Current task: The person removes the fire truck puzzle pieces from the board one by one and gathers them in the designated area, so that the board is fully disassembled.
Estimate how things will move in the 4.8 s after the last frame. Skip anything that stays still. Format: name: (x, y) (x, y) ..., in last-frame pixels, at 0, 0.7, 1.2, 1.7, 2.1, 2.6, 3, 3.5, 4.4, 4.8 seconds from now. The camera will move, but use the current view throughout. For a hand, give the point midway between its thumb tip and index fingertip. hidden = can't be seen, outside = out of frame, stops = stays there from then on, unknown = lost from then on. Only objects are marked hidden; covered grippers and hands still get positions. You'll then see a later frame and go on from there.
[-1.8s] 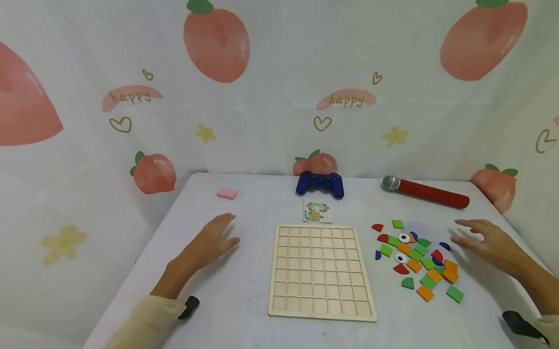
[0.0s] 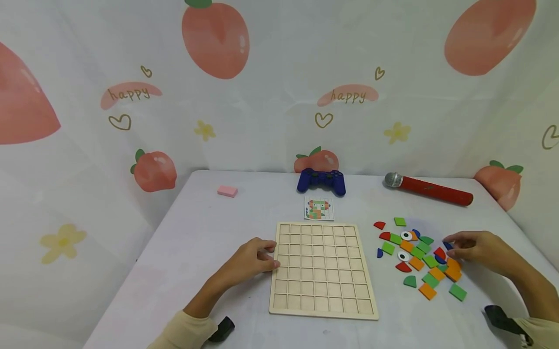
blue semicircle piece: (448, 245) (442, 240) (403, 241) (371, 248) (358, 248) (352, 249) stops
right hand: (447, 251) (439, 246) (399, 248) (367, 255) (353, 255) (347, 254) (347, 255) (353, 254) (411, 258) (436, 263)

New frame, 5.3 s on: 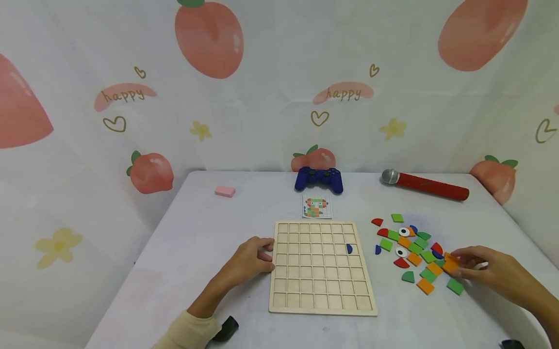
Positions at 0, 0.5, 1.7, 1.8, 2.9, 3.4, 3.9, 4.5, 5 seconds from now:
orange square piece: (450, 268) (451, 268) (419, 250) (411, 247) (351, 245) (343, 248) stops
right hand: (450, 268) (449, 271) (419, 254) (410, 252) (349, 246) (341, 251) (338, 252) (338, 249) (350, 234)

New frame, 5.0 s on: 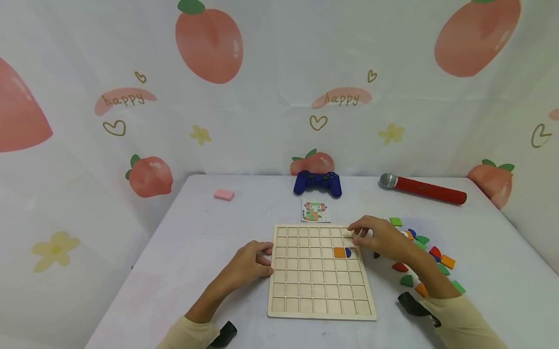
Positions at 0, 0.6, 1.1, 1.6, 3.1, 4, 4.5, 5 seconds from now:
red quarter-circle piece: (376, 225) (375, 224) (375, 226) (371, 232) (360, 233) (337, 239) stops
right hand: (349, 237) (364, 228) (369, 228) (368, 234) (356, 238) (333, 244) stops

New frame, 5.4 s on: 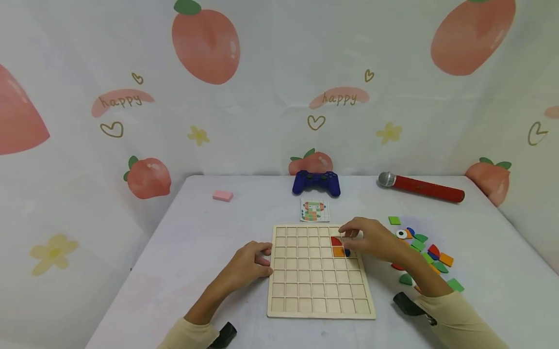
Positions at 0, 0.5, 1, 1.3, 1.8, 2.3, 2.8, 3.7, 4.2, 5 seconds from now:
red quarter-circle piece: (399, 267) (399, 267) (399, 267) (399, 267) (397, 266) (396, 266) (396, 265) (379, 259) (353, 258) (339, 262)
right hand: (340, 240) (364, 247) (385, 260) (393, 265) (398, 266) (394, 268) (392, 270) (375, 267) (347, 264) (334, 267)

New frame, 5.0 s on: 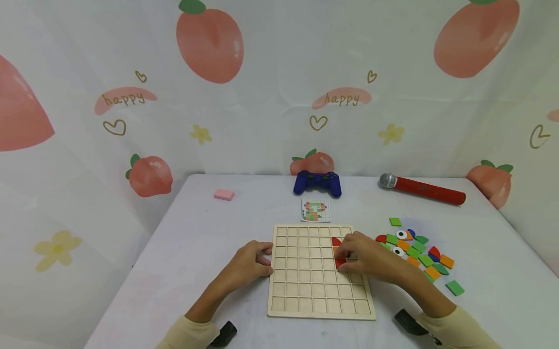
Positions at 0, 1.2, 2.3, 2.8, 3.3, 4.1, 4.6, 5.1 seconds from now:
light green square piece: (425, 260) (425, 260) (425, 260) (425, 260) (426, 260) (415, 257) (382, 256) (348, 258)
right hand: (334, 267) (354, 258) (417, 259) (424, 261) (426, 264) (414, 262) (380, 262) (343, 263)

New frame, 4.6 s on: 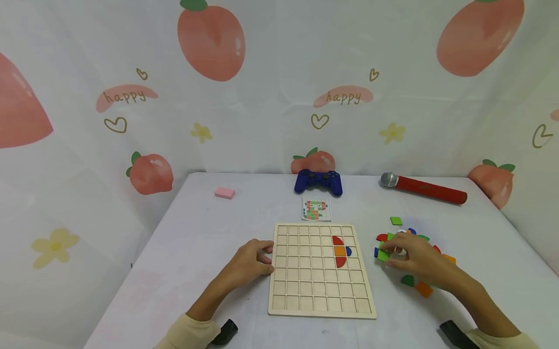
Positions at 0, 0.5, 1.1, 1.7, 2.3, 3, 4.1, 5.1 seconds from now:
light green square piece: (383, 255) (348, 257) (330, 262) stops
right hand: (381, 261) (344, 262) (326, 265) (326, 265) (326, 266) (352, 261) (398, 258) (396, 261)

